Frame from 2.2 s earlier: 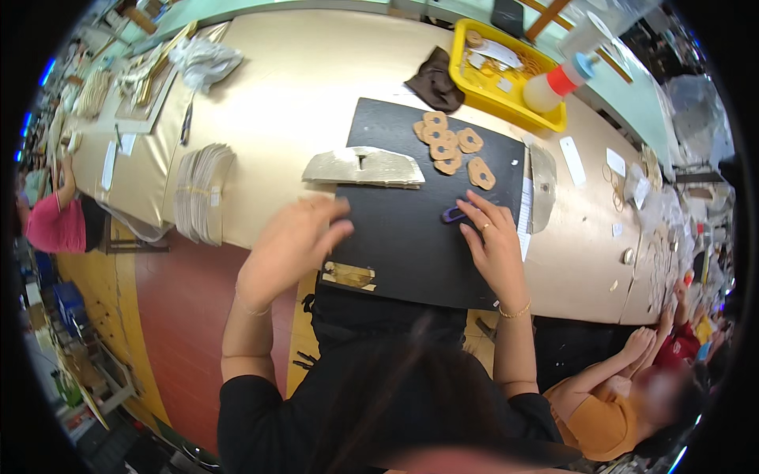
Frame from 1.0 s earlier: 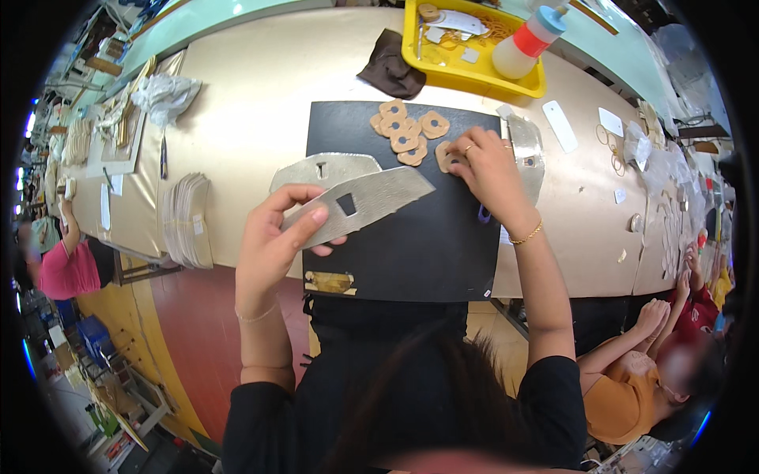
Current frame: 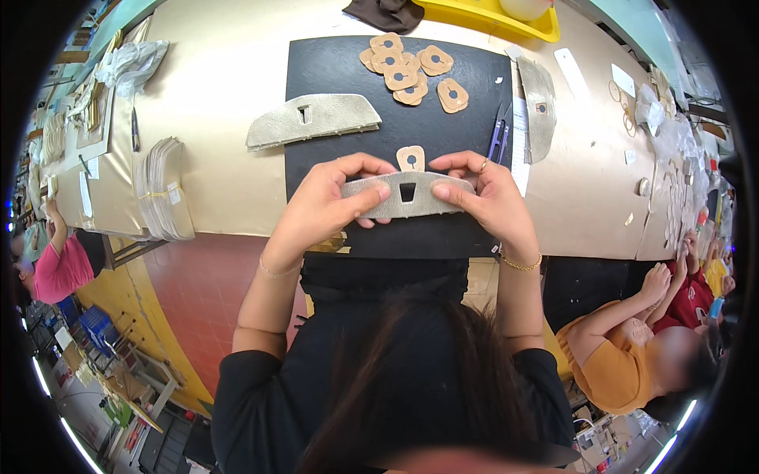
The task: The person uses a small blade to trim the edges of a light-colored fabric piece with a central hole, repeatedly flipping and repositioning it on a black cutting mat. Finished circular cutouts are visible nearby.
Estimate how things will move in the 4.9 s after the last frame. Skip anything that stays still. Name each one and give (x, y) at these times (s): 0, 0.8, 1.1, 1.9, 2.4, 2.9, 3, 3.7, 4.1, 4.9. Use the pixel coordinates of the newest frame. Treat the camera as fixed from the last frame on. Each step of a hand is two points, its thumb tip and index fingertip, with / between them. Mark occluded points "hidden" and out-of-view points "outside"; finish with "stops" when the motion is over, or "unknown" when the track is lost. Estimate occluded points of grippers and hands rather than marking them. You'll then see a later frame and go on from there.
silvery fabric piece with central hole: (408, 194) (422, 193) (423, 185) (426, 162) (428, 158) (431, 156) stops
left hand: (389, 190)/(391, 175) (402, 191)/(398, 169) (402, 187)/(401, 163) (405, 167)/(401, 148) stops
right hand: (434, 187)/(433, 169) (439, 189)/(448, 177) (439, 183)/(448, 172) (444, 170)/(453, 147) (445, 167)/(455, 145) stops

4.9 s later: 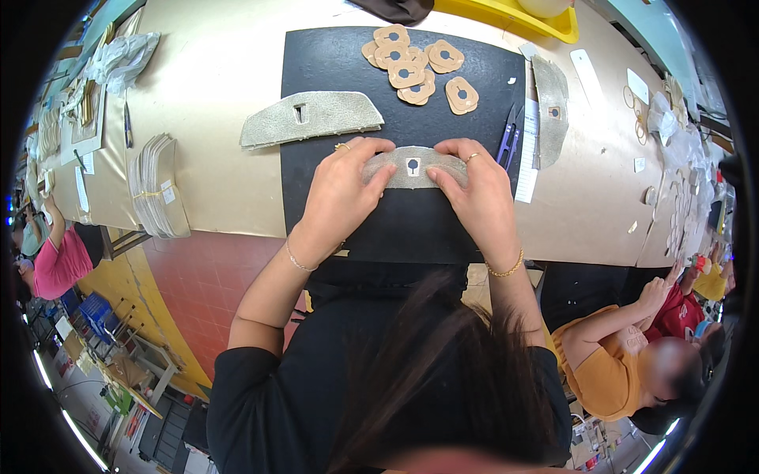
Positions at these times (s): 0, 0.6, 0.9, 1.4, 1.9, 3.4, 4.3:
silvery fabric piece with central hole: (413, 167) (413, 166) (409, 166) (435, 187) (570, 130) stops
silvery fabric piece with central hole: (305, 116) (305, 116) (305, 116) (305, 116) (306, 113) (365, 241) (394, 208)
tan patch with keyhole cutout: (413, 167) (413, 167) (413, 167) (440, 172) hidden hidden hidden
left hand: (390, 169)/(387, 151) (389, 173)/(385, 152) (387, 195)/(404, 175) (338, 159)/(352, 132) (282, 125)/(270, 103) (345, 205)/(361, 172) (391, 204)/(398, 185)
right hand: (436, 170)/(444, 147) (436, 174)/(428, 151) (436, 180)/(419, 155) (467, 175)/(468, 161) (537, 137)/(555, 116) (454, 161)/(448, 121) (501, 129)/(527, 107)

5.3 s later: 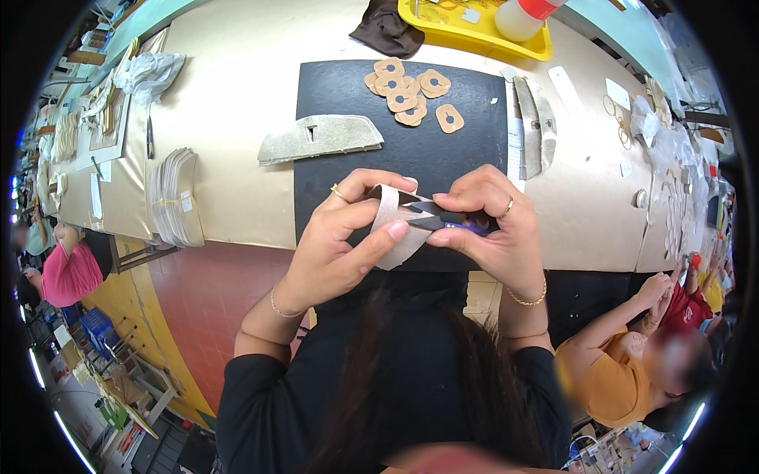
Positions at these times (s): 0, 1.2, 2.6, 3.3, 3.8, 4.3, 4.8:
purple thread snips: (451, 218) (452, 224) (459, 215) (460, 216) (460, 220) (461, 222) (469, 219)
silvery fabric piece with central hole: (397, 219) (403, 221) (412, 218) (415, 222) (417, 226) (420, 229) (426, 227)
left hand: (402, 229)/(414, 219) (412, 235)/(415, 231) (409, 238)/(420, 218) (410, 241)/(419, 226) stops
right hand: (425, 243)/(440, 202) (432, 240)/(447, 214) (438, 234)/(452, 205) (442, 236)/(453, 209) (443, 235)/(453, 213) (443, 238)/(453, 216) (455, 232)/(464, 209)

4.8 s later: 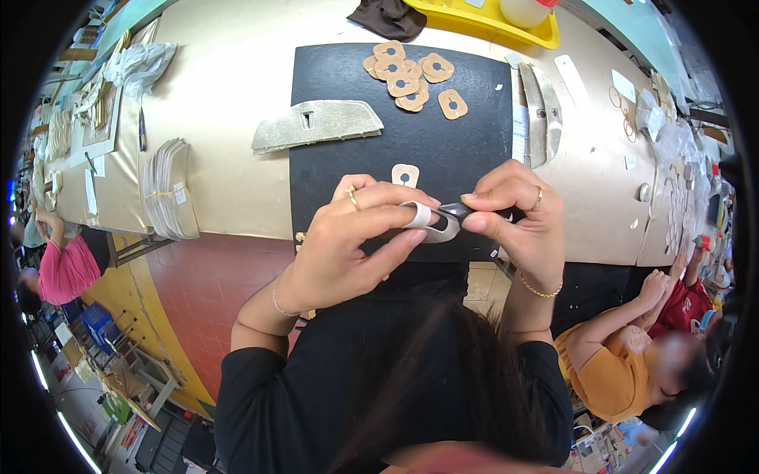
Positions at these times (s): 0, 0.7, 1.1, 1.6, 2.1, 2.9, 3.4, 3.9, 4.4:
purple thread snips: (474, 212) (489, 181) (462, 184) (458, 184) (457, 183) (451, 182) (450, 181) (455, 177) (578, 156)
silvery fabric piece with central hole: (428, 219) (414, 206) (405, 182) (405, 182) (405, 182) (405, 181) (408, 181) (411, 182) (541, 108)
tan patch with keyhole cutout: (406, 177) (406, 177) (406, 177) (406, 177) (406, 177) (406, 177) (406, 177) (478, 136) (547, 103)
left hand: (414, 239)/(424, 222) (399, 216)/(393, 200) (387, 183)/(385, 163) (388, 182)/(386, 162) unknown
right hand: (458, 224)/(468, 201) (455, 197)/(455, 185) (439, 187)/(444, 173) (440, 189)/(447, 181) (439, 186)/(443, 173) (437, 185)/(447, 176) (437, 185)/(448, 177) (439, 180)/(454, 177) (555, 142)/(555, 143)

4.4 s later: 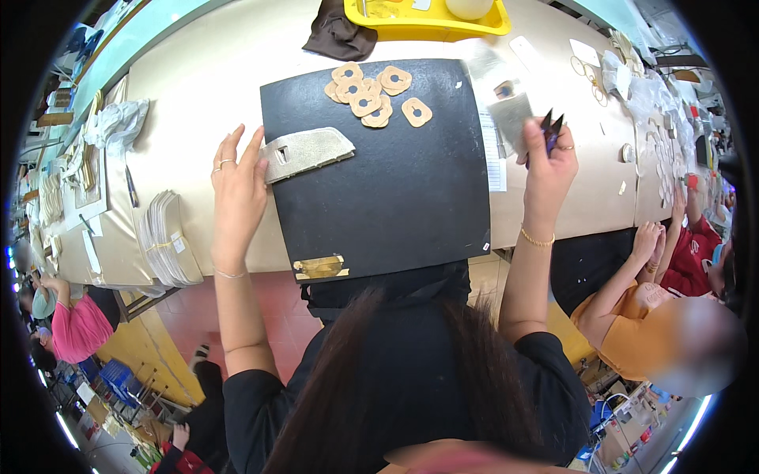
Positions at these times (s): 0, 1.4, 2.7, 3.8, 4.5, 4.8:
purple thread snips: (550, 134) (428, 281) (433, 211) stops
silvery fabric piece with central hole: (291, 154) (371, 197) (394, 219) (397, 220) (387, 219) (389, 223)
left hand: (263, 158)/(263, 133) (369, 193)/(369, 171) (387, 234)/(397, 229) (390, 236)/(396, 233) (394, 228)/(394, 213) (395, 235)/(396, 223)
right hand: (524, 125)/(525, 126) (392, 286)/(415, 251) (422, 221)/(425, 199) (418, 222)/(420, 200) (423, 228)/(427, 194) (424, 238)/(425, 205)

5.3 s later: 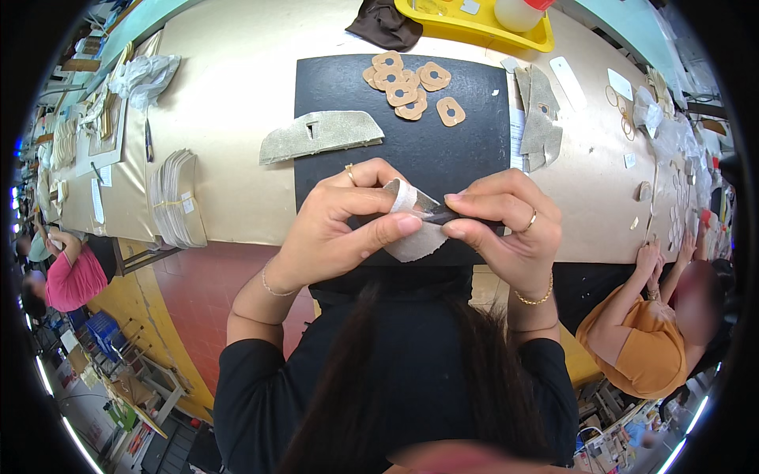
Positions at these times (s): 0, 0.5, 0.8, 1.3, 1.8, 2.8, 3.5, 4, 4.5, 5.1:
purple thread snips: (457, 217) (454, 215) (464, 210) (449, 227) (448, 228) (450, 233) (485, 127) (469, 135) (415, 158) (468, 177)
silvery fabric piece with central hole: (412, 214) (414, 216) (413, 246) (411, 265) (406, 266) (408, 270) (425, 223) (401, 210) (412, 263) (411, 187)
tan patch with keyhole cutout: (451, 111) (451, 111) (451, 111) (451, 111) (451, 111) (451, 111) (451, 111) (435, 146) (410, 185) (410, 185)
left hand: (414, 229)/(418, 216) (416, 230)/(418, 219) (414, 249)/(424, 245) (404, 254)/(426, 257) (392, 249)/(426, 254) (404, 256)/(433, 256) (420, 245)/(423, 237) (395, 231)/(395, 171) (408, 270)/(418, 258) (397, 191)/(394, 171)
right hand: (441, 224)/(450, 201) (441, 221)/(449, 199) (447, 225)/(457, 194) (440, 250)/(450, 214) (440, 247)/(452, 222) (443, 250)/(453, 222) (454, 132)/(479, 104) (442, 140)/(444, 131) (408, 169)/(409, 155) (444, 184)/(443, 170)

